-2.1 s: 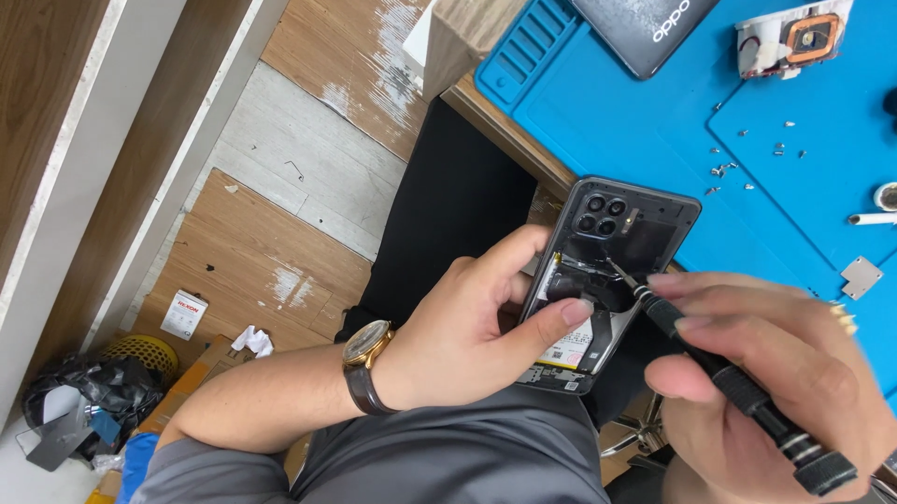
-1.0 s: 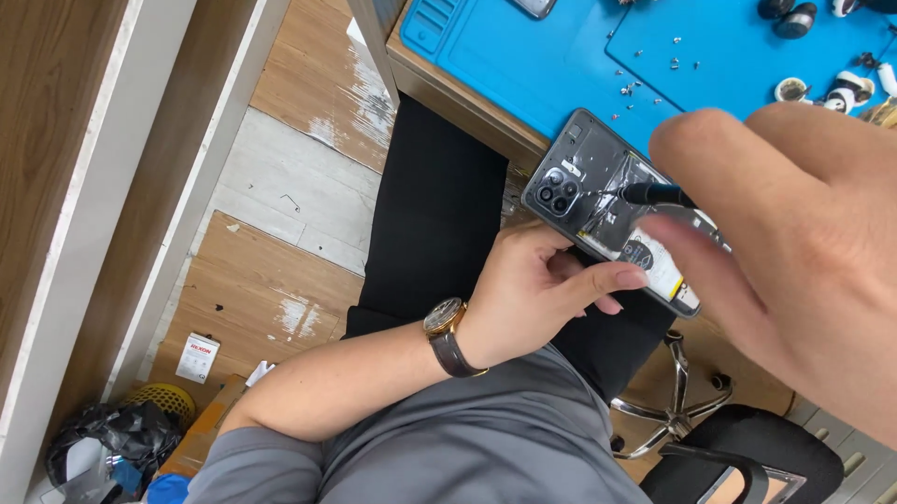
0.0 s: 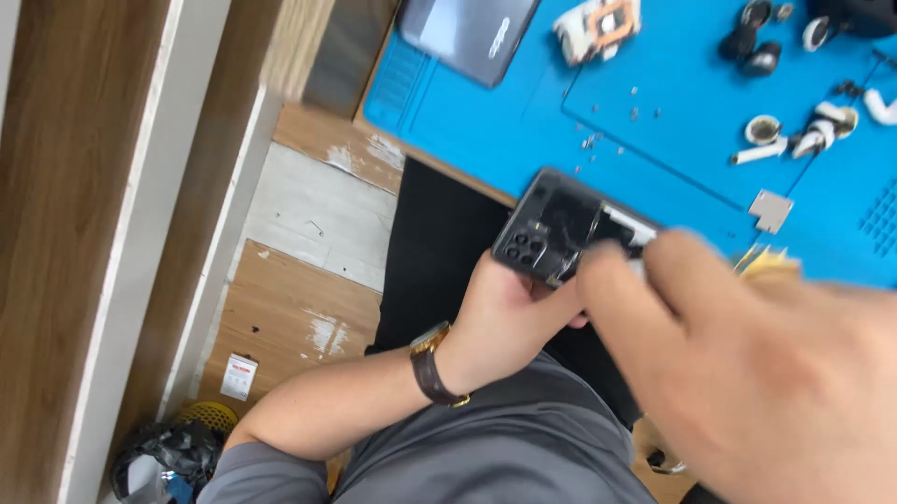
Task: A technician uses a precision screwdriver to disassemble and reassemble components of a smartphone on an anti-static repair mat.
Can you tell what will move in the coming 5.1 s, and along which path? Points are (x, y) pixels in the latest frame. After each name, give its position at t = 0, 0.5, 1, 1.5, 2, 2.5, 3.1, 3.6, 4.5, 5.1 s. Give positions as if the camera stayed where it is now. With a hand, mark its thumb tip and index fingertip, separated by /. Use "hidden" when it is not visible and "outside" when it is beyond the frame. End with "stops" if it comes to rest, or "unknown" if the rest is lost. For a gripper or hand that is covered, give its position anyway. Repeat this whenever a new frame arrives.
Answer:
opened black smartphone with exposed battery: (589, 245) (546, 272) (536, 239) (526, 233) (527, 234) (540, 229) (570, 224) stops
black precision screwdriver: (688, 230) (793, 225) (731, 215) (672, 213) (722, 196) (685, 191) (699, 173) (710, 115) (719, 190) (737, 199)
left hand: (600, 276)/(584, 289) (538, 301)/(526, 259) (532, 274)/(522, 223) (507, 247)/(517, 237) (505, 248)/(516, 238) (523, 242)/(540, 236) (409, 297)/(417, 295) outside outside unknown
right hand: (587, 280)/(676, 298) (763, 209)/(760, 205) (690, 203)/(718, 190) (620, 201)/(668, 182) (683, 181)/(716, 177) (651, 175)/(683, 163) (711, 148)/(703, 158) (711, 151)/(705, 127) (701, 182)/(704, 171) (710, 192)/(708, 182)

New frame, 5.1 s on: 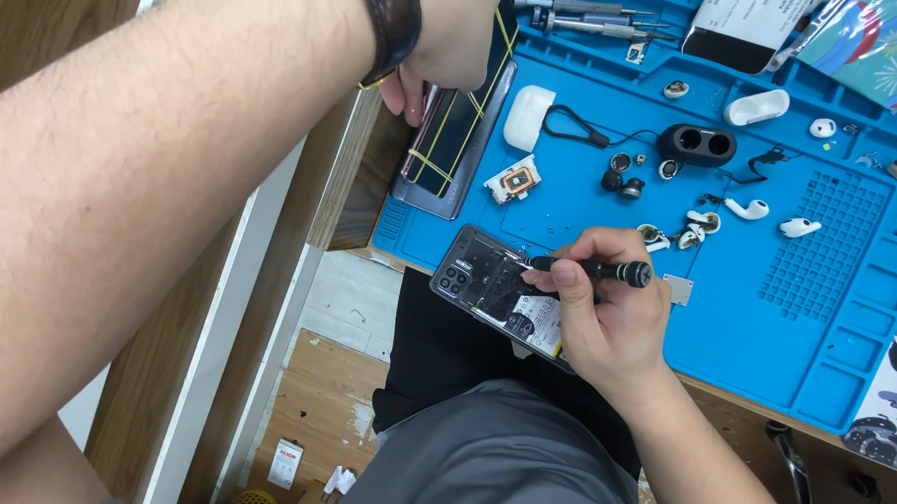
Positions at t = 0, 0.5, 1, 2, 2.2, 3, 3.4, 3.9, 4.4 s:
opened black smartphone with exposed battery: (513, 297) (513, 297) (513, 297) (500, 275) stops
black precision screwdriver: (586, 267) (585, 269) (586, 259) (535, 237) (532, 239) (602, 253) (583, 248) (588, 254) (644, 273)
right hand: (562, 264)/(573, 258) (564, 266)/(572, 262) (564, 255)/(573, 249) (510, 228)/(553, 225) (510, 228)/(553, 227) (568, 276)/(584, 240) (563, 303)/(578, 233) (568, 302)/(587, 230) (620, 322)/(635, 270)

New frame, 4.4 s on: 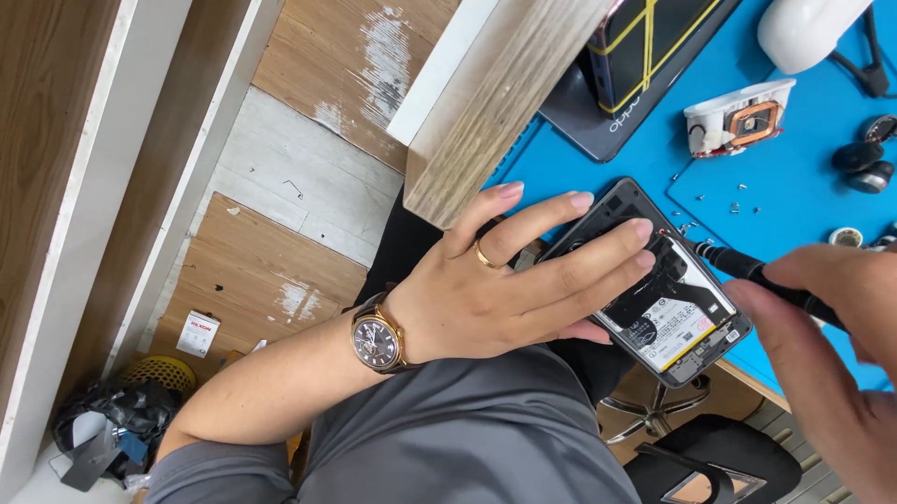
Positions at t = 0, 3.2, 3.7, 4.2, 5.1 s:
opened black smartphone with exposed battery: (649, 284) (766, 370) (766, 370) (760, 341) (677, 304)
black precision screwdriver: (785, 287) hidden outside (822, 400) (855, 311)

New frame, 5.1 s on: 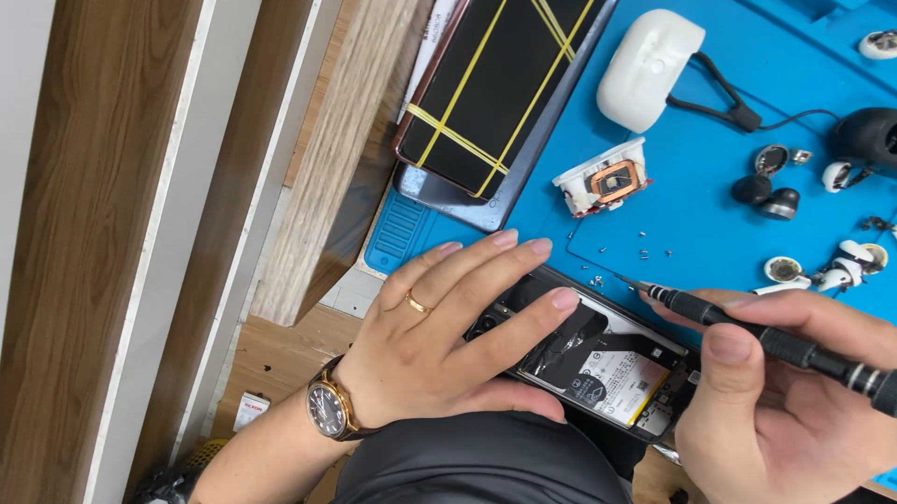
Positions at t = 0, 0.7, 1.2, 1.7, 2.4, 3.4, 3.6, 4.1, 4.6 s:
opened black smartphone with exposed battery: (589, 350) (581, 346) (577, 347) (544, 344) (546, 350) (527, 400) (521, 401) (535, 403) (565, 377)
black precision screwdriver: (768, 340) (745, 342) (725, 396) (662, 383) (644, 363) (525, 331) (521, 336) hidden hidden
left hand: (572, 424)/(568, 298) (569, 371)/(557, 290) (581, 398)/(558, 286) (570, 413)/(459, 282) (571, 424)/(498, 282) (536, 448)/(448, 289) (536, 449)/(443, 290) (549, 442)/(438, 309) (572, 433)/(448, 331)
right hand: (718, 308)/(750, 298) (710, 325)/(742, 318) (717, 412)/(717, 374) (618, 346)/(639, 337) (595, 322)/(628, 325) (529, 354)/(596, 352) (527, 330)/(609, 363) (515, 333)/(629, 353) unknown

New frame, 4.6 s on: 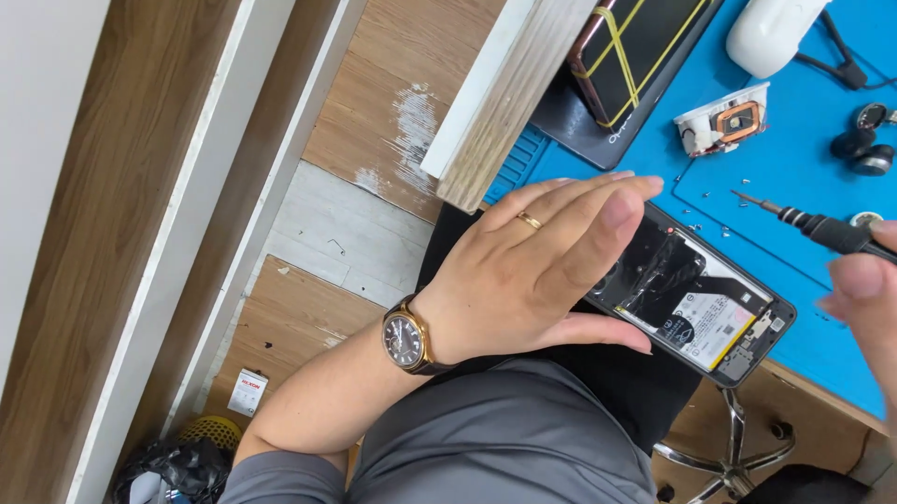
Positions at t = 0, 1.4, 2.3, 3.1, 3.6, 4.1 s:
opened black smartphone with exposed battery: (683, 291) (660, 291) (648, 305) (645, 316) (625, 280) (614, 292)
black precision screwdriver: hidden (771, 232) (760, 260) (763, 245) (720, 191) (695, 158)
left hand: (668, 357)/(630, 208) (672, 355)/(632, 206) (666, 353)/(633, 206) (660, 362)/(636, 183) (623, 294)/(647, 171) (600, 316)/(624, 175)

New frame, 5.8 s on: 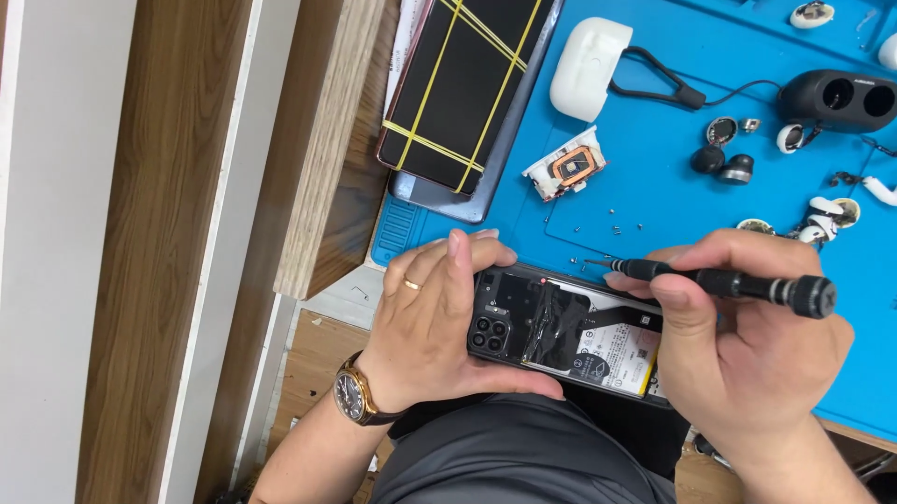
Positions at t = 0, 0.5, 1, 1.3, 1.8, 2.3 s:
opened black smartphone with exposed battery: (572, 333) (588, 337) (601, 332) (604, 333) (602, 339) (617, 353)
black precision screwdriver: (715, 281) (837, 379) (848, 410) (843, 409) (845, 404) (831, 391)
left hand: (563, 406)/(459, 240) (563, 398)/(483, 266) (562, 392)/(500, 252) (559, 391)/(506, 255) (556, 391)/(498, 252) (567, 389)/(475, 277)
right hand: (671, 275)/(684, 259) (861, 391)/(844, 366) (804, 396)/(821, 368) (803, 394)/(819, 368) (803, 387)/(793, 367) (788, 376)/(815, 355)

